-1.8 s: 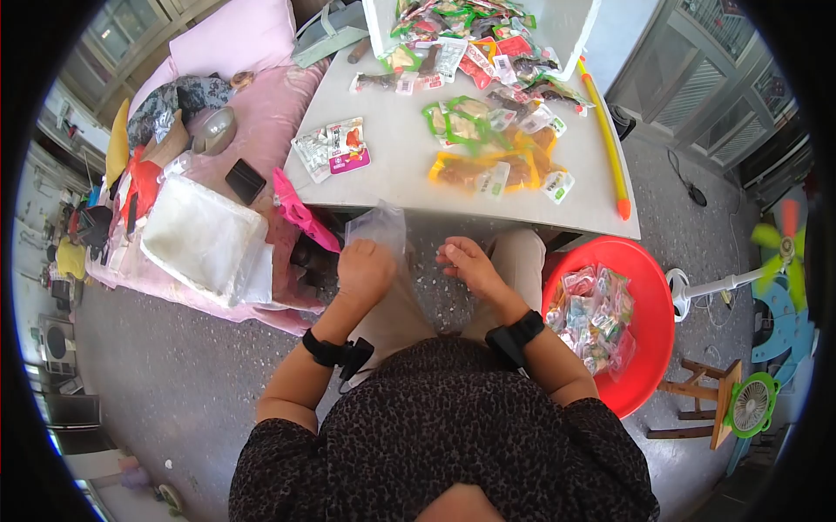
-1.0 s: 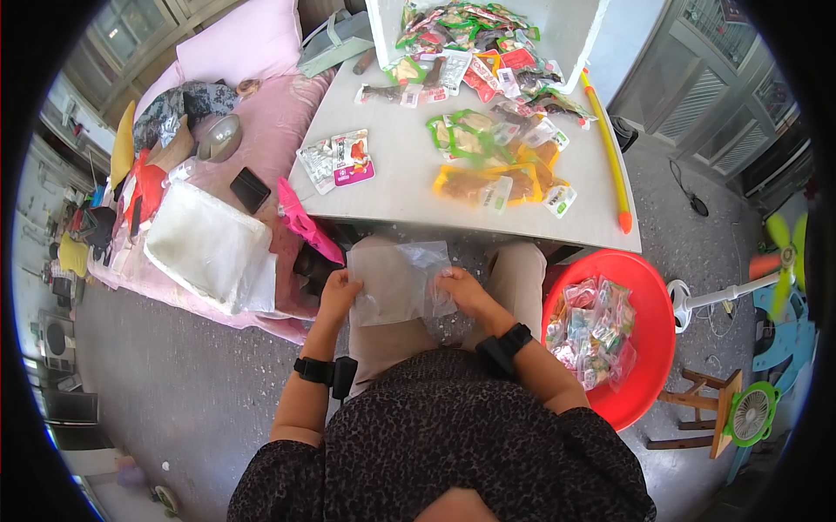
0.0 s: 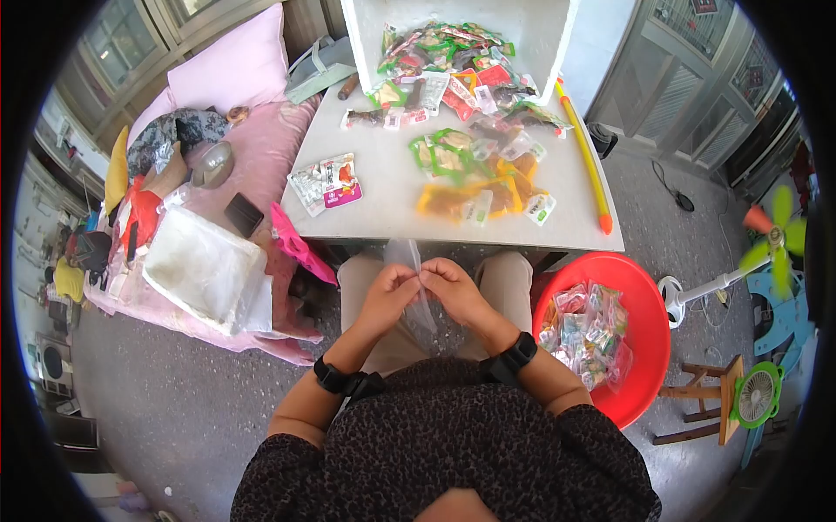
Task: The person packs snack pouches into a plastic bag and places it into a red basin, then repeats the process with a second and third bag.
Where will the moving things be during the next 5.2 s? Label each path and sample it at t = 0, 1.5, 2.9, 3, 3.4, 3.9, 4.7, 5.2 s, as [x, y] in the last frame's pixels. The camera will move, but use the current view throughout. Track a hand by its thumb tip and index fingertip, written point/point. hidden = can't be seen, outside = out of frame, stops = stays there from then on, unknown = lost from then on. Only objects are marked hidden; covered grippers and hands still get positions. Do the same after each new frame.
clear plastic zip bag: [410, 281] [386, 206] [391, 200] stops
yellow snack pouch: [455, 202] [455, 202] [471, 213] [473, 216] [463, 213] [441, 204] [406, 190] [403, 191]
yellow snack pouch: [502, 197] [502, 197] [502, 197] [502, 197] [502, 197] [502, 197] [502, 197] [483, 191]
left hand: [417, 282]/[414, 278] [372, 236]/[374, 223] [415, 219]/[413, 218] [417, 220]/[414, 219] [423, 215]/[421, 216] [438, 211]/[437, 211] [423, 220]/[425, 219] [423, 225]/[420, 224]
right hand: [424, 275]/[418, 276] [397, 199]/[389, 199] [498, 214]/[497, 211] [502, 217]/[500, 212] [491, 212]/[485, 198] [463, 211]/[460, 197] [441, 206]/[440, 205] [457, 218]/[481, 190]

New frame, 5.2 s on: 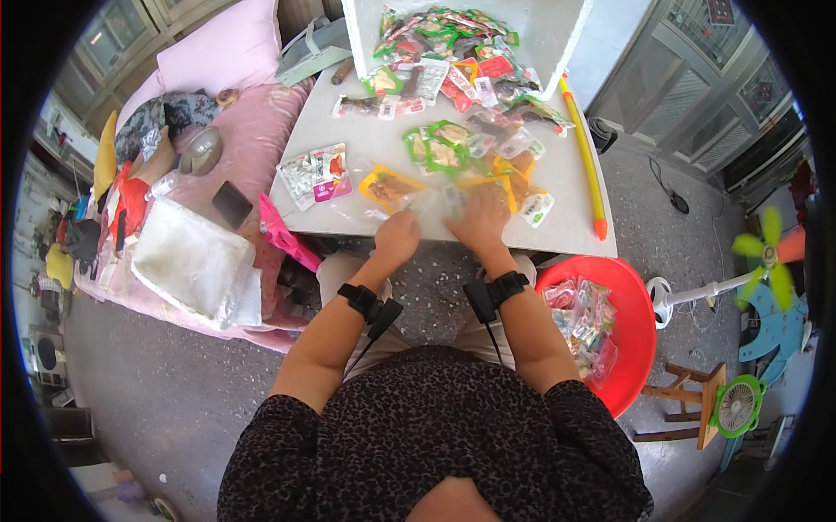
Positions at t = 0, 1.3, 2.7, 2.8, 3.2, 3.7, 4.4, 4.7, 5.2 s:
yellow snack pouch: [479, 194] [459, 209] [392, 216] [390, 214] [386, 213] [386, 213] [386, 214] [383, 213] [374, 214]
yellow snack pouch: [528, 198] [528, 198] [528, 198] [528, 198] [517, 188] [520, 192] [476, 225] [453, 227] [425, 229]
right hand: [451, 218]/[477, 190] [480, 219]/[475, 205] [426, 233]/[426, 240] [433, 227]/[434, 232] [509, 207]/[530, 195] [528, 203]/[545, 198] [498, 230]/[500, 220] [472, 232]/[474, 220] [456, 220]/[456, 212]

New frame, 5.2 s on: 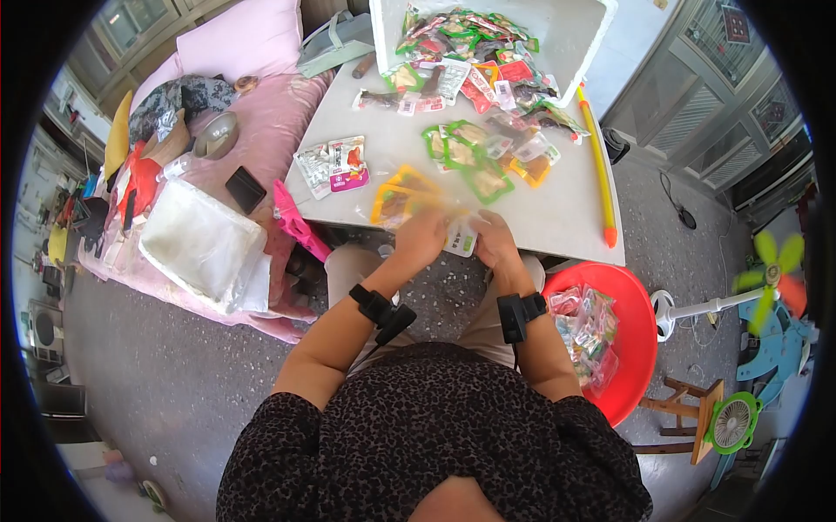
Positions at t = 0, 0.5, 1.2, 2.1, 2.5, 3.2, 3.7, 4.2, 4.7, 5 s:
clear plastic zip bag: [410, 198] [410, 197] [410, 199] [434, 188] [451, 183] [464, 234] [523, 279] [576, 336] [624, 353] [596, 321]
yellow snack pouch: [441, 224] [430, 202] [399, 194] hidden hidden hidden hidden hidden hidden hidden
left hand: [441, 223]/[440, 221] [442, 225]/[438, 224] [438, 241]/[440, 222] [403, 181]/[410, 173] [407, 159]/[417, 152] [432, 209]/[441, 208] [430, 251]/[435, 252] [371, 267]/[370, 257] stops
right hand: [471, 218]/[471, 210] [452, 213]/[448, 202] [451, 209]/[449, 205] [466, 189]/[462, 168] [505, 153]/[504, 150] [504, 231]/[508, 217] [550, 285]/[552, 281] [589, 333]/[592, 335] [634, 358]/[634, 360] [602, 339]/[602, 339]

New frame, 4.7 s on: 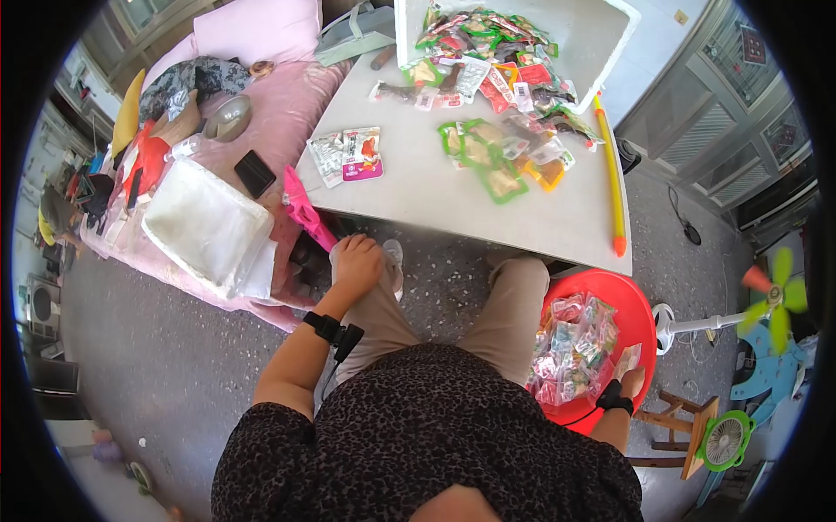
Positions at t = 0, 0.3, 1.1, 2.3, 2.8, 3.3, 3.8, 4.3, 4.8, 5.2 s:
clear plastic zip bag: [624, 363] [599, 330] [595, 354] stops
clear plastic zip bag: hidden hidden hidden [343, 225] [417, 243] [412, 242] [379, 267] [383, 265] [385, 241] [420, 185]
left hand: [379, 260]/[377, 251] [374, 259]/[373, 251] [226, 239]/[215, 235] [298, 187]/[308, 184] [356, 201]/[366, 202] [363, 239]/[357, 232] [426, 266]/[421, 264] [418, 269]/[416, 268] [410, 264]/[412, 241] [428, 215]/[427, 203]
right hand: [634, 369]/[634, 370] [603, 347]/[603, 347] [520, 270]/[522, 266] [495, 261]/[498, 255] [476, 238]/[473, 244] [459, 246]/[460, 246] [416, 279]/[414, 264] [426, 271]/[423, 268] [426, 253]/[423, 256] [474, 193]/[478, 188]

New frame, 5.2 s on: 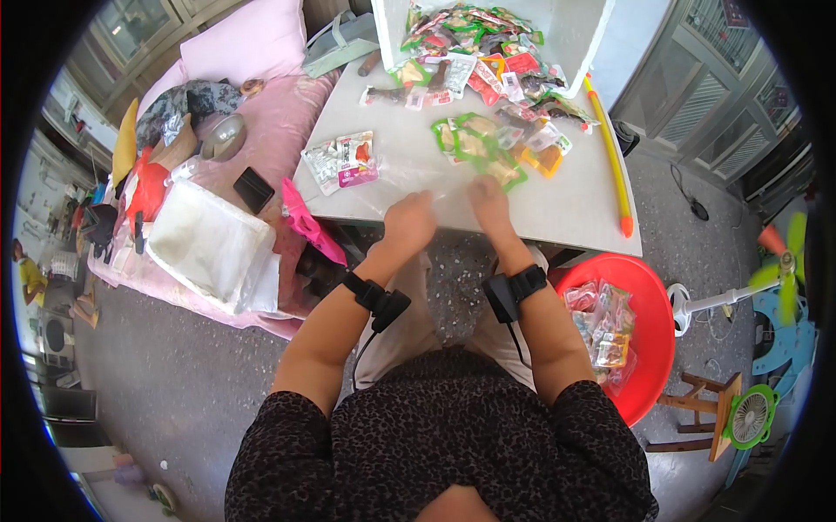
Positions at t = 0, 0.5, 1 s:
green snack pouch: [502, 170] [498, 173] [520, 209]
left hand: [426, 212]/[425, 201] [446, 207]/[443, 200] [446, 212]/[446, 195]
right hand: [471, 186]/[475, 180] [511, 179]/[521, 175] [556, 205]/[557, 207]

